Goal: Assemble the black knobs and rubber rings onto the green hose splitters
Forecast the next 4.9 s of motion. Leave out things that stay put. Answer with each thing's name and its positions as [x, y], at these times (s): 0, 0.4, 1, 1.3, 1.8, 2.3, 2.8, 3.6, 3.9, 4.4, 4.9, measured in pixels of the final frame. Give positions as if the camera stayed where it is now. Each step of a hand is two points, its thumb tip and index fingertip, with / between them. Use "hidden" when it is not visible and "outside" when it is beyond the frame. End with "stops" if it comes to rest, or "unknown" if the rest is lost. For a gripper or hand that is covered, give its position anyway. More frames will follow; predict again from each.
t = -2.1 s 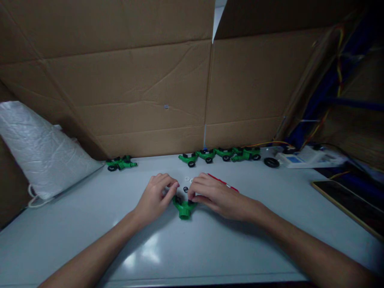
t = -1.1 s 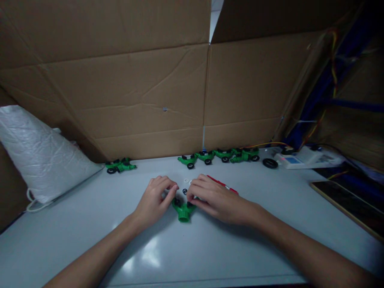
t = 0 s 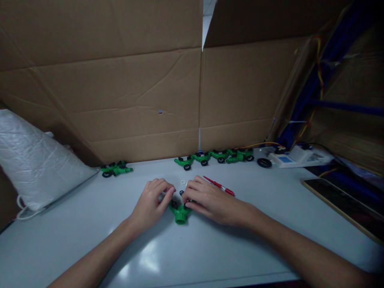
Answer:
purple-handled screwdriver: hidden hidden hidden [221, 202] [210, 190] [202, 166] [196, 182] [190, 183] stops
left hand: [174, 190]/[174, 195] [174, 191]/[174, 196] [175, 192]/[175, 198] [181, 202]/[184, 203] [189, 209]/[188, 205] [190, 209]/[189, 208] [191, 210]/[190, 209] [192, 211]/[191, 213] stops
right hand: [187, 205]/[186, 208] [187, 204]/[186, 208] [196, 185]/[194, 183] [206, 180]/[207, 177] [207, 189]/[205, 183] [200, 171]/[202, 170] [195, 183]/[196, 176] [192, 179]/[184, 182] [189, 186]/[188, 182] stops

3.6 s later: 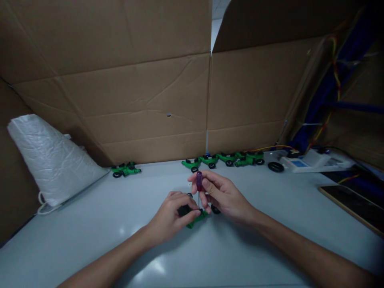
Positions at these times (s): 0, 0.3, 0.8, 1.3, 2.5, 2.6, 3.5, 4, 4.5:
right hand: [201, 180]/[193, 183] [198, 187]/[197, 184] [197, 187]/[199, 183] [197, 189]/[197, 184] [199, 185]/[196, 184] [200, 183]/[193, 186] [196, 191]/[199, 189] stops

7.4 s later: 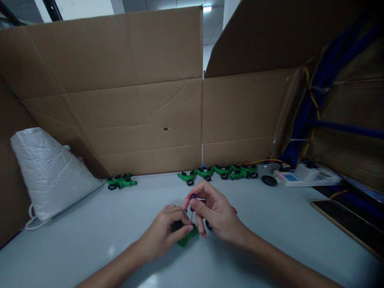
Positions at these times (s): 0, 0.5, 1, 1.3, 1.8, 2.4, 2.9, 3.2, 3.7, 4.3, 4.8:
right hand: [190, 200]/[191, 201] [191, 198]/[191, 199] [190, 199]/[190, 201] [192, 198]/[188, 197] [190, 200]/[188, 198] [190, 200]/[190, 198] [188, 203]/[188, 202] [189, 202]/[185, 206] [187, 201]/[195, 203] [193, 198]/[182, 199] [189, 201]/[186, 207]

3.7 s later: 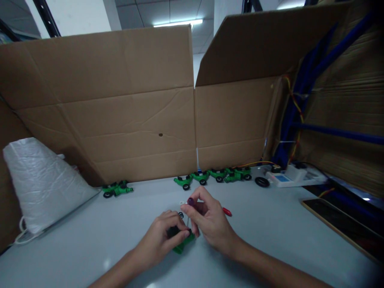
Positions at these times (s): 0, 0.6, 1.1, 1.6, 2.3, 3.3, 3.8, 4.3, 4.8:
right hand: [182, 206]/[191, 208] [188, 202]/[178, 204] [184, 206]/[182, 212] [181, 207]/[189, 209] [183, 204]/[192, 203] [190, 202]/[182, 197] [185, 205]/[182, 208] [183, 206]/[190, 204] [189, 201]/[184, 203]

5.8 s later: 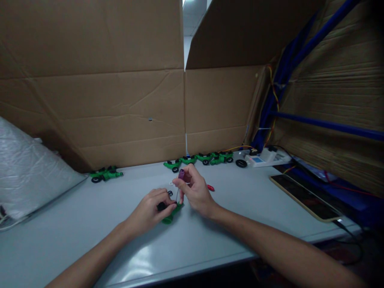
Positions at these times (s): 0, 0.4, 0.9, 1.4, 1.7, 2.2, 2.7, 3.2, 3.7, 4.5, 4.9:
purple-handled screwdriver: [181, 178] [185, 170] [190, 182] [189, 182] [189, 182] [188, 182] [188, 182] [188, 182] hidden hidden hidden
left hand: [175, 206]/[172, 211] [172, 202]/[170, 206] [153, 184]/[144, 195] [145, 191]/[139, 194] [148, 186]/[143, 191] [142, 192]/[141, 192] [136, 192]/[143, 190] [138, 196]/[142, 196] [137, 185]/[146, 184] [141, 193]/[147, 196] [142, 193]/[150, 195]
right hand: [173, 181]/[180, 180] [182, 173]/[186, 174] [188, 183]/[190, 180] [188, 184]/[190, 181] [188, 185]/[190, 182] [188, 185]/[190, 181] [188, 185]/[190, 182] [187, 185]/[190, 183] [183, 182]/[183, 182] [172, 196]/[170, 198] [171, 194]/[174, 195]

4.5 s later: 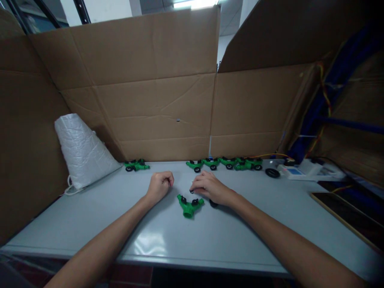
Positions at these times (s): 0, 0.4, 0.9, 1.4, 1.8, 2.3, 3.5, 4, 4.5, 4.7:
small black rubber O-ring: [191, 190] [193, 186] [198, 180] [197, 182] [198, 182] [196, 183] hidden hidden hidden hidden
left hand: [166, 184]/[171, 187] [167, 184]/[173, 186] [183, 184]/[184, 187] [184, 181]/[184, 184] [181, 179]/[181, 181] stops
right hand: [194, 192]/[191, 193] [193, 189]/[195, 191] [198, 182]/[197, 184] [198, 185]/[197, 185] [199, 184]/[196, 185] [200, 184]/[195, 187] [200, 183]/[196, 186] [199, 181]/[199, 185] [202, 179]/[197, 182] [202, 176]/[200, 180]

